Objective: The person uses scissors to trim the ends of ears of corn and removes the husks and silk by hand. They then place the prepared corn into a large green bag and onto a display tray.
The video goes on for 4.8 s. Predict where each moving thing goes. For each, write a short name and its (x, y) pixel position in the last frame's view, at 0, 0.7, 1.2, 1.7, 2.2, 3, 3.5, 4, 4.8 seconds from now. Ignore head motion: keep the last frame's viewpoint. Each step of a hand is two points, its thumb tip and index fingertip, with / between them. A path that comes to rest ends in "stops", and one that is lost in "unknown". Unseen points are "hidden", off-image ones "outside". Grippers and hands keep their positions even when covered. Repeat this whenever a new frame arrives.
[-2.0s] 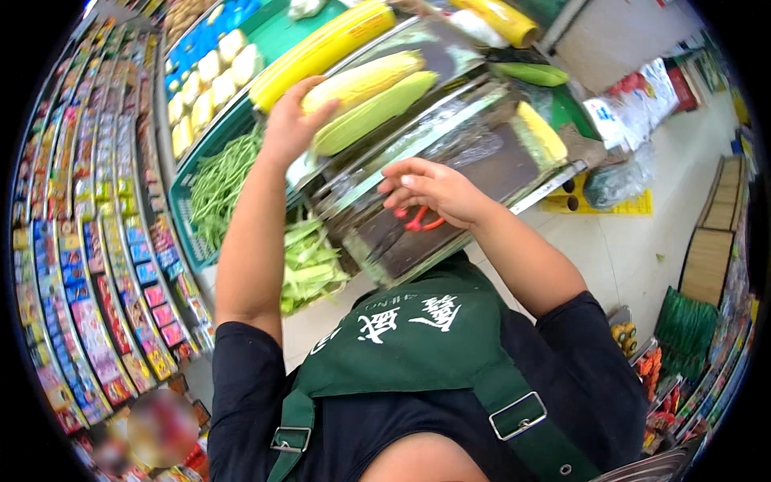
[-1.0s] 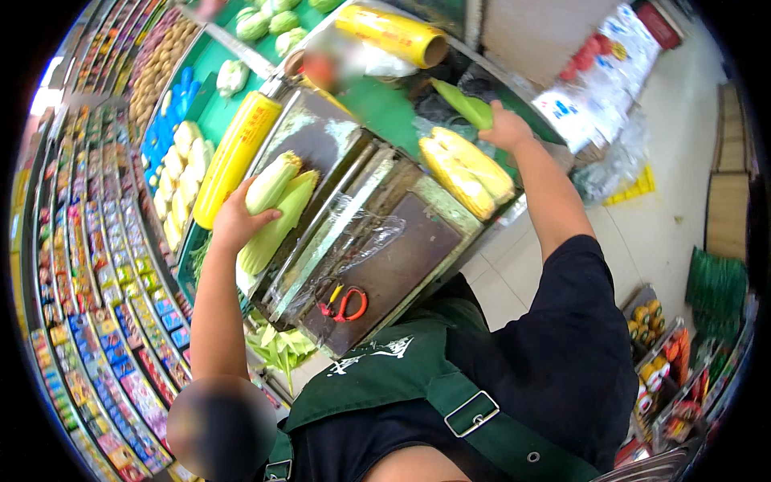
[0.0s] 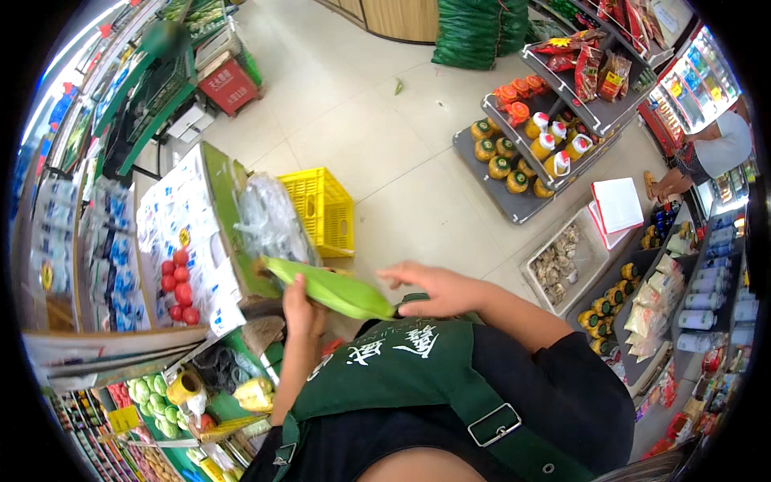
slim green unhusked ear of corn: (331, 289) (339, 68) (359, 21) outside outside (465, 15) hidden hidden hidden
large ear of corn with brown silk: hidden hidden hidden hidden hidden hidden outside outside (316, 32)
left hand: (298, 276)/(309, 265) (340, 47)/(354, 58) (356, 9)/(368, 17) outside outside outside outside outside (333, 31)/(326, 55)
right hand: (403, 320)/(377, 276) outside outside outside (470, 2)/(468, 4) (477, 11)/(475, 13) outside outside (283, 25)/(296, 23)

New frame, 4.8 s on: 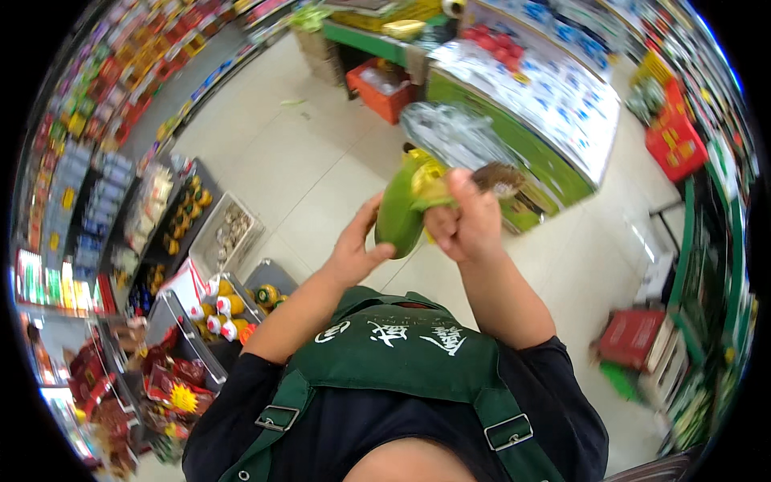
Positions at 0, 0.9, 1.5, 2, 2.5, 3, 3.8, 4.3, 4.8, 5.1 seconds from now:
large ear of corn with brown silk: (405, 205) (291, 65) (280, 13) (302, 14) outside outside outside stops
left hand: (400, 250)/(386, 192) (277, 61)/(286, 65) (286, 22)/(293, 26) (302, 3)/(300, 9) outside outside outside outside stops
right hand: (455, 172)/(445, 202) (277, 40)/(280, 49) outside outside outside outside outside outside outside outside

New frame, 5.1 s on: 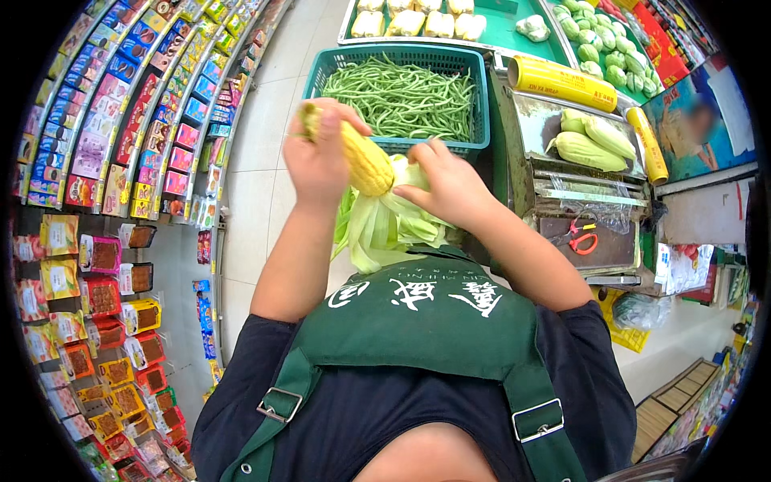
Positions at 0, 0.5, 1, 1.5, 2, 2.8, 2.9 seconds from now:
large ear of corn with brown silk: (355, 152) (342, 153) (339, 137) (375, 123) (367, 102) (443, 213) (428, 193)
left hand: (323, 110)/(340, 115) (278, 141)/(331, 114) (339, 118)/(318, 103) (369, 100)/(364, 87) (380, 118)/(386, 93) (435, 250)/(454, 181) (437, 244)/(453, 173)
right hand: (400, 186)/(414, 161) (393, 208)/(362, 173) (384, 191)/(395, 167) (404, 194)/(419, 167) (386, 202)/(405, 129) (409, 250)/(394, 227) (412, 250)/(396, 226)

